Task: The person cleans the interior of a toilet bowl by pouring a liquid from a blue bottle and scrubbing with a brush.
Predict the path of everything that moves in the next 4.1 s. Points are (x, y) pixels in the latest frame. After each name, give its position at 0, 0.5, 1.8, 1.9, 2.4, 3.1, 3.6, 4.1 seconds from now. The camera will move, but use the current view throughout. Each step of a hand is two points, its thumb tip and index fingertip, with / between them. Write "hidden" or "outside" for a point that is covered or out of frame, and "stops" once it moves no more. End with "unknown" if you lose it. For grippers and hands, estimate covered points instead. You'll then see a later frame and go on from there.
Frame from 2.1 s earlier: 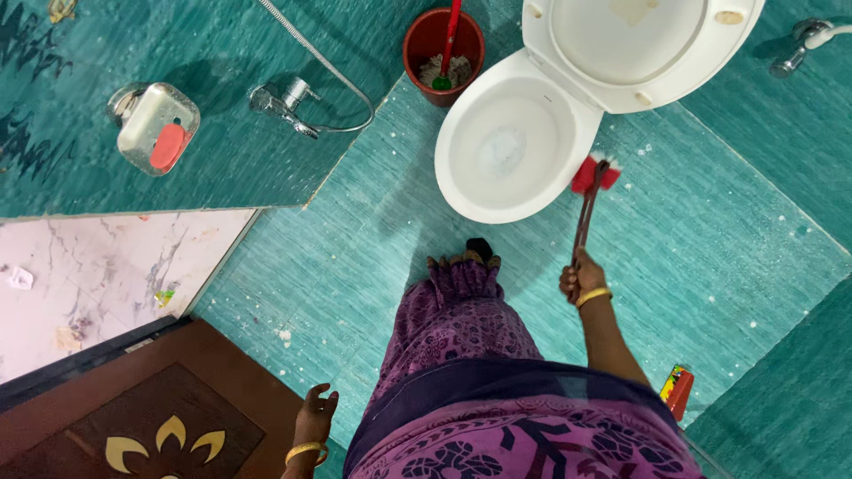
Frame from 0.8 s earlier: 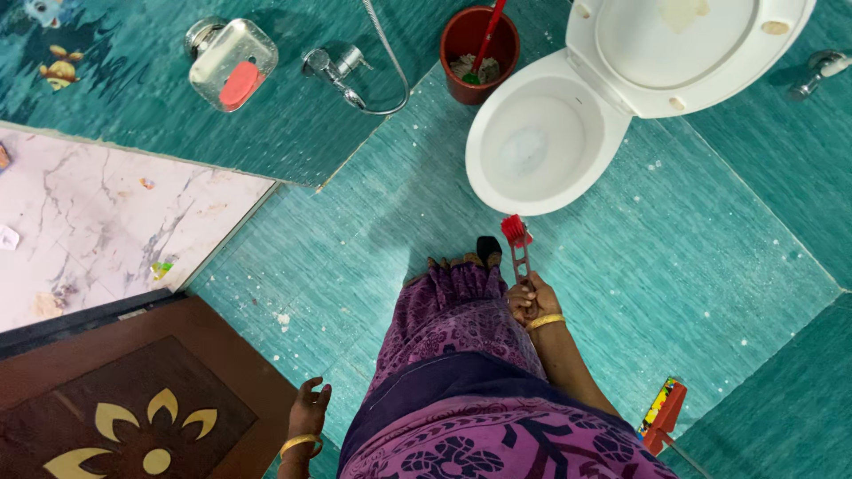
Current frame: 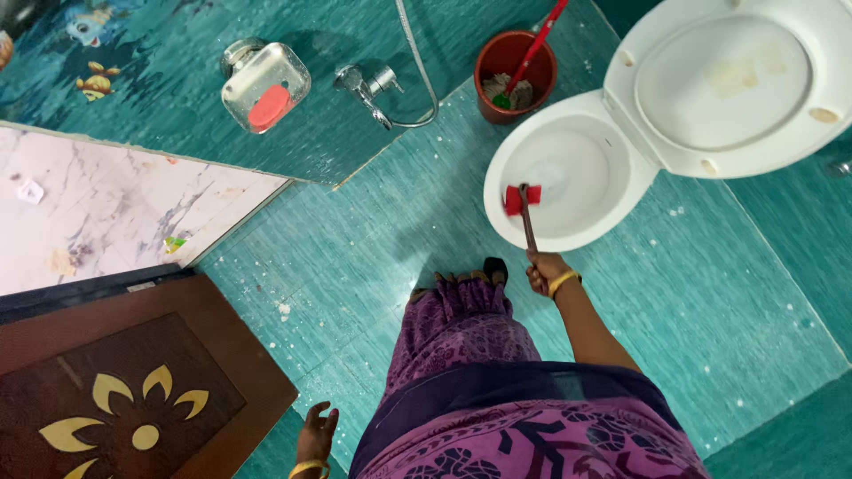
toilet brush with red and white bristles: (527, 226) (514, 195) (605, 169) (576, 194) (603, 145) (596, 128) (624, 174) (616, 215)
left hand: (339, 404)/(328, 397) (365, 388)/(355, 381) (392, 388)/(382, 384) stops
right hand: (527, 253)/(531, 261) (506, 221)/(513, 231) (632, 208)/(630, 198) (603, 234)/(605, 227) (632, 175)/(632, 165) (640, 148)/(638, 136) (680, 197)/(678, 188) (668, 239)/(669, 241)

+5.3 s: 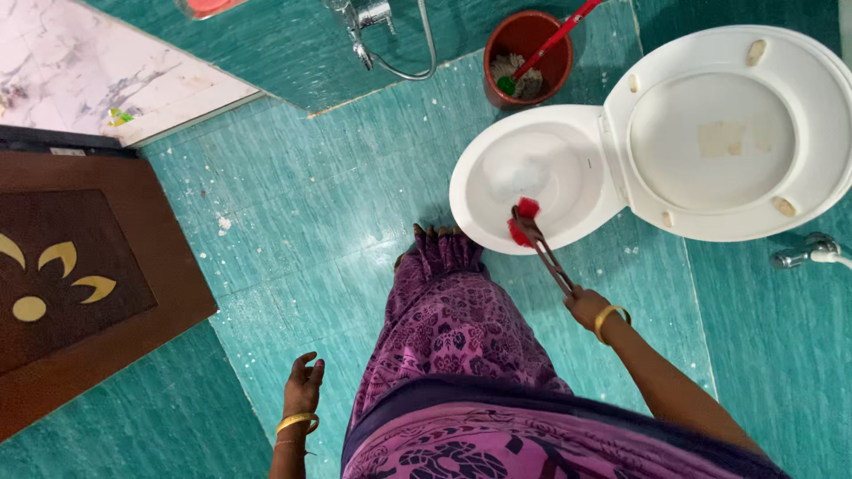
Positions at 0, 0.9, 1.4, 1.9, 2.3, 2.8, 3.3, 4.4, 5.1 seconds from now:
toilet brush with red and white bristles: (545, 253) (511, 184) (496, 198) (532, 158) (554, 157) (495, 207) (525, 217) (597, 158) (586, 184)
left hand: (321, 363)/(313, 355) (365, 439)/(357, 434) (415, 404)/(403, 397) (422, 393)/(411, 387) stops
right hand: (561, 294)/(567, 289) (521, 194)/(518, 202) (504, 209)/(506, 220) (534, 164)/(536, 173) (566, 166)/(564, 170) (497, 250)/(497, 248) (547, 242)/(555, 241) (643, 180)/(651, 165) (634, 180)/(648, 183)

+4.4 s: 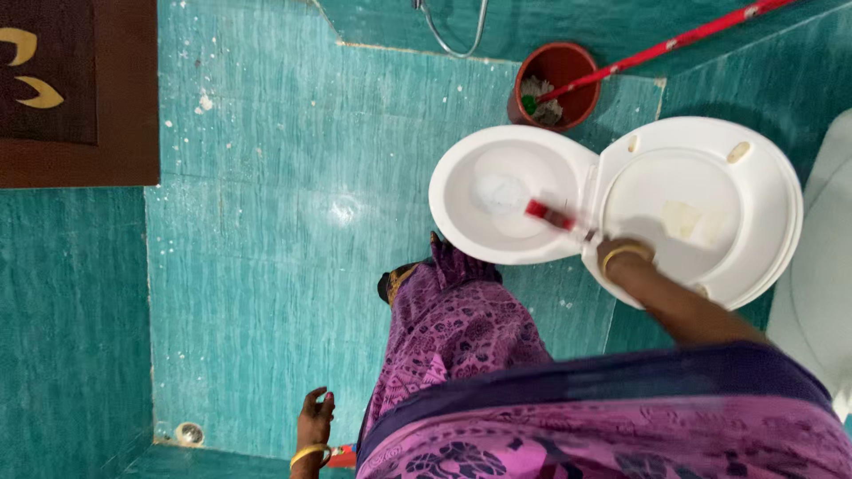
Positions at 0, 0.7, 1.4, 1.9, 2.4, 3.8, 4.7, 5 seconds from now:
toilet brush with red and white bristles: (570, 225) (553, 244) (535, 255) (479, 206) (548, 184) (563, 198) (504, 175) (472, 210)
right hand: (601, 260)/(612, 249) (593, 257)/(604, 263) (577, 293)/(574, 281) (513, 269)/(522, 244) (540, 253)/(560, 236) (533, 260)/(561, 247) (507, 249)/(527, 226) (510, 283)/(516, 255)

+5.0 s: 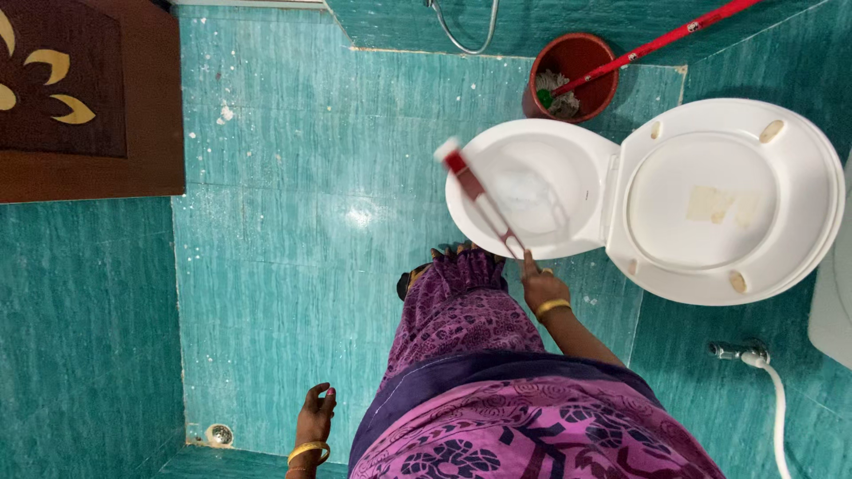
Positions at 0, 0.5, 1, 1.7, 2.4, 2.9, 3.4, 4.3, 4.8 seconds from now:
toilet brush with red and white bristles: (483, 204) (495, 239) (502, 183) (560, 173) (506, 182) (608, 213) (601, 263) (611, 229) (527, 250)
right hand: (523, 278)/(529, 249) (546, 308)/(547, 282) (522, 262)/(535, 236) (553, 251)/(574, 233) (529, 259)/(543, 233) (589, 288)/(617, 268) (594, 339)/(619, 318) (647, 281)/(650, 263) (562, 295)/(563, 283)

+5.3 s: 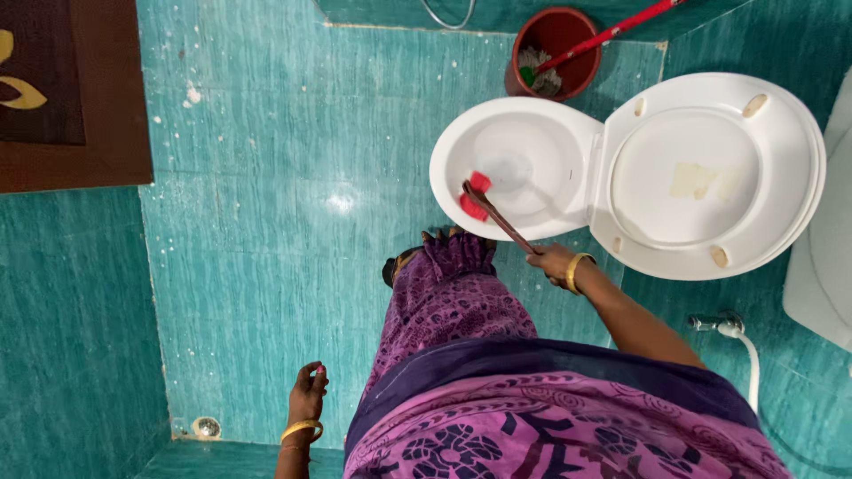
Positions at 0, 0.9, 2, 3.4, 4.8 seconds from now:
toilet brush with red and white bristles: (499, 218) (560, 187) (502, 214) (477, 172) (537, 132)
right hand: (531, 264)/(530, 259) (584, 220)/(588, 216) (518, 251)/(521, 248) (479, 178)/(482, 187) (581, 155)/(581, 139)

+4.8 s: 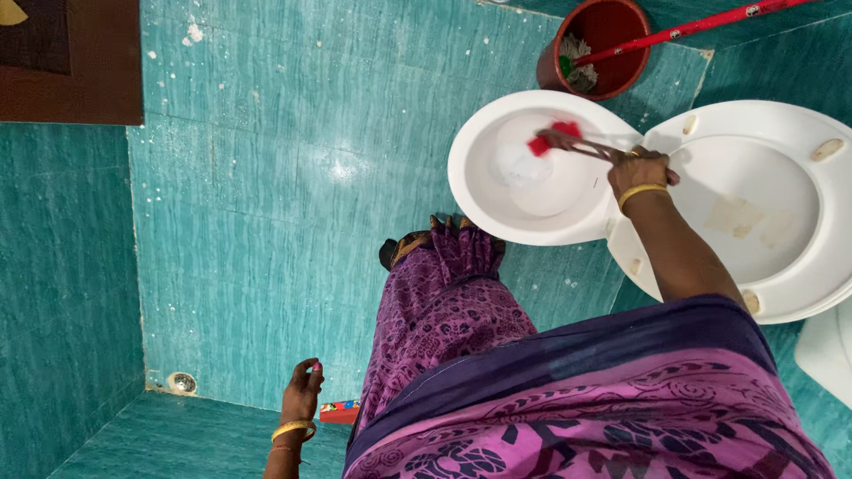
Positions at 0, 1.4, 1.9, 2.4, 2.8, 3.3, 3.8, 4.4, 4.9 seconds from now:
toilet brush with red and white bristles: (586, 146) (584, 204) (602, 186) (506, 211) (528, 163) (502, 198) (496, 208) (501, 174) (517, 220)
right hand: (630, 179)/(631, 161) (618, 221)/(622, 225) (640, 217)/(641, 205) (521, 249)/(521, 251) (518, 179)/(521, 188) (492, 243)/(503, 243) (498, 265)/(502, 256) (487, 197)/(489, 203) (514, 269)/(522, 259)

